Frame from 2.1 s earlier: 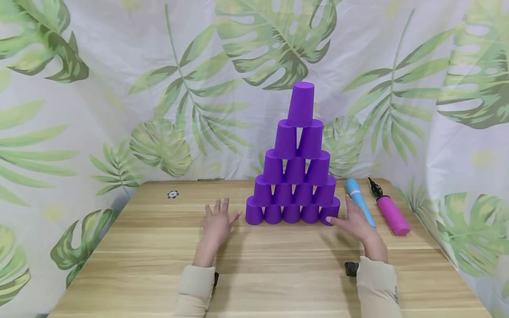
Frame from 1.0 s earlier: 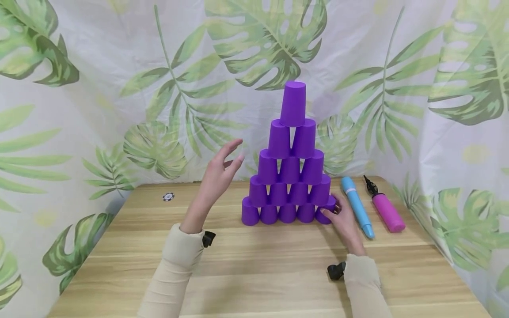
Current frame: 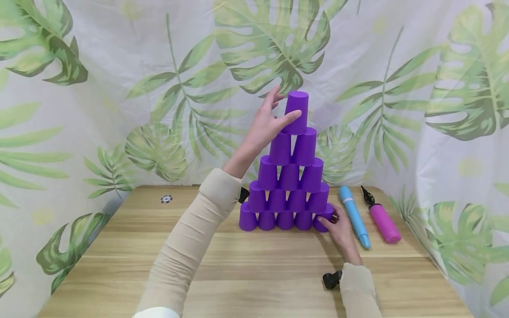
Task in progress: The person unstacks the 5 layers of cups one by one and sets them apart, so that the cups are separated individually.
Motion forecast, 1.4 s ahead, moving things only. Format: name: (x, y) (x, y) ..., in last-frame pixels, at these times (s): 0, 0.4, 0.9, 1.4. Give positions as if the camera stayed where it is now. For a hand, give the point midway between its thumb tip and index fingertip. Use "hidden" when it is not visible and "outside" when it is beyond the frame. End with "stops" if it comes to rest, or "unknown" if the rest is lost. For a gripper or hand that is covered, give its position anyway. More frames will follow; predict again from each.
purple plastic cup: (296, 113) (297, 113) (297, 113) (283, 102)

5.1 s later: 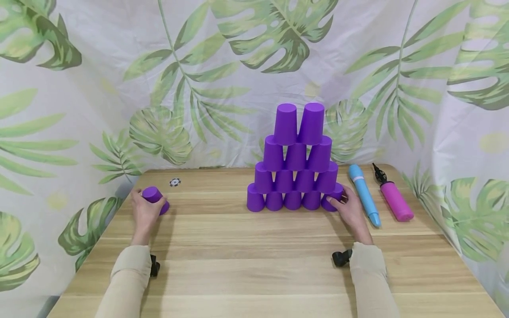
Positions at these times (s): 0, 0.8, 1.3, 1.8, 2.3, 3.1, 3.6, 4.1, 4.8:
purple plastic cup: (285, 125) (285, 125) (285, 125) (286, 124) (285, 124) (259, 116) (224, 129) (207, 165) (185, 187)
left hand: (144, 192) (193, 134) (265, 112) (275, 113) (275, 118) (248, 113) (213, 127) (197, 163) (176, 185)

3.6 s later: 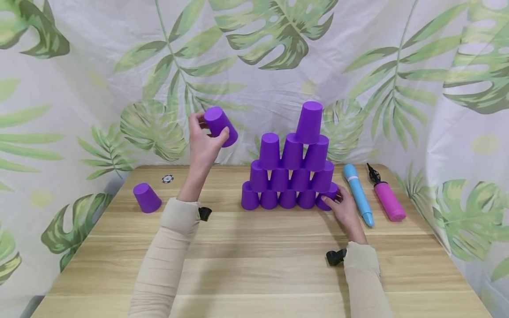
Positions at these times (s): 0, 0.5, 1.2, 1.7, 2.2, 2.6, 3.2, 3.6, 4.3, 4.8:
purple plastic cup: (220, 126) (202, 162) (178, 184) (173, 187) (171, 186) (172, 187) (173, 192) stops
left hand: (209, 123) (191, 160) (169, 183) (163, 185) (159, 186) (160, 183) (204, 145) (266, 121) (297, 113) (301, 115)

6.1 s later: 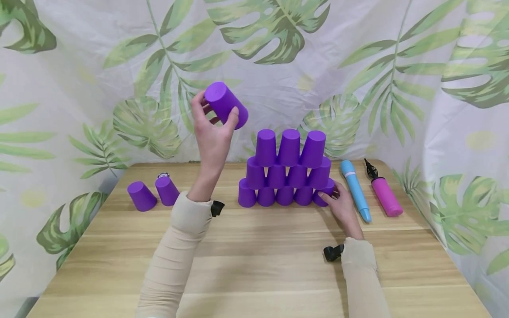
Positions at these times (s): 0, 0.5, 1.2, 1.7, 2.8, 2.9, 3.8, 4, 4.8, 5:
purple plastic cup: (227, 105) (202, 136) (192, 178) (189, 181) hidden hidden (190, 185) stops
purple plastic cup: (266, 148) (266, 148) (266, 148) (266, 148) (266, 148) (266, 148) (266, 147) (266, 147) (239, 155) (223, 160)
left hand: (215, 101) (193, 134) (182, 175) (178, 179) (181, 162) (190, 154) (256, 142) (256, 143) (229, 153) (214, 157)

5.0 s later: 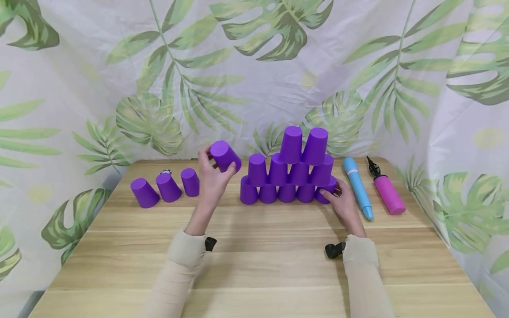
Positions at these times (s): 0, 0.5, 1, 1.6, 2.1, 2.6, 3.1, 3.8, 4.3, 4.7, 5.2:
purple plastic cup: (225, 157) (170, 178) (151, 206) (152, 209) (154, 207) (151, 203) stops
purple plastic cup: (291, 145) (291, 145) (291, 145) (291, 145) (291, 145) (291, 145) (291, 145) (291, 145) (291, 144) (285, 141) (250, 144)
left hand: (216, 154) (161, 175) (140, 201) (139, 204) (139, 200) (137, 191) (184, 170) (275, 134) (282, 136) (275, 136) (239, 141)

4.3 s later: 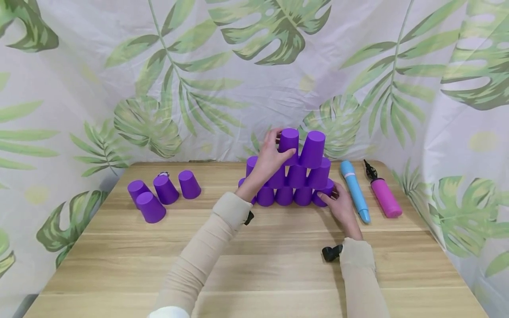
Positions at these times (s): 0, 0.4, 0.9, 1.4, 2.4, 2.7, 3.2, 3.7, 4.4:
purple plastic cup: (289, 147) (283, 144) (248, 146) (207, 171) (177, 191) (178, 194) (180, 196) stops
left hand: (279, 139) (273, 138) (237, 144) (196, 166) (165, 187) (166, 190) (167, 193) (165, 191) (173, 176)

